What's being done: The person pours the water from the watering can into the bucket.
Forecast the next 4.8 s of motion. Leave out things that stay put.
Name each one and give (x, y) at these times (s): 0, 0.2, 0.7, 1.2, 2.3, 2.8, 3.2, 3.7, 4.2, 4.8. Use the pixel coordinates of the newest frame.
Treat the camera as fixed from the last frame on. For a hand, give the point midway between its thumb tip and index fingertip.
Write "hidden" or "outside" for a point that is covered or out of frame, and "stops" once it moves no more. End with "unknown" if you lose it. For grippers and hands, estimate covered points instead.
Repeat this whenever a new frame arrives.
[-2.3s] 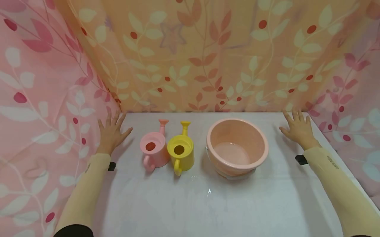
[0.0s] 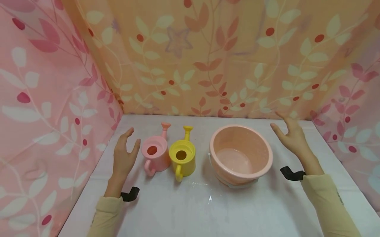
left hand: (134, 135) (139, 138) (155, 145) (163, 155) (177, 169) (179, 170) (180, 168) (178, 168) (175, 167) (171, 163)
right hand: (274, 118) (269, 120) (257, 125) (249, 128) (248, 129) unknown

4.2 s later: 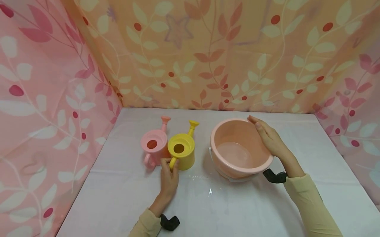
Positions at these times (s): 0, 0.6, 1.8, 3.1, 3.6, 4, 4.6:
left hand: (175, 162) (171, 158) (170, 157) (166, 156) (167, 156) (167, 153) (167, 149)

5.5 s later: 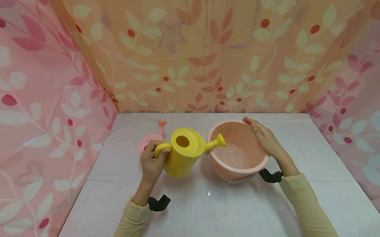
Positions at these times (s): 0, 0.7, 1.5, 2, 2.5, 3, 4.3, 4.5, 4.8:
yellow watering can: (184, 152) (184, 147) (184, 146) (184, 145) (184, 145) (185, 144) (191, 141) stops
left hand: (167, 148) (168, 143) (170, 140) (170, 138) (171, 137) (172, 135) (181, 133) stops

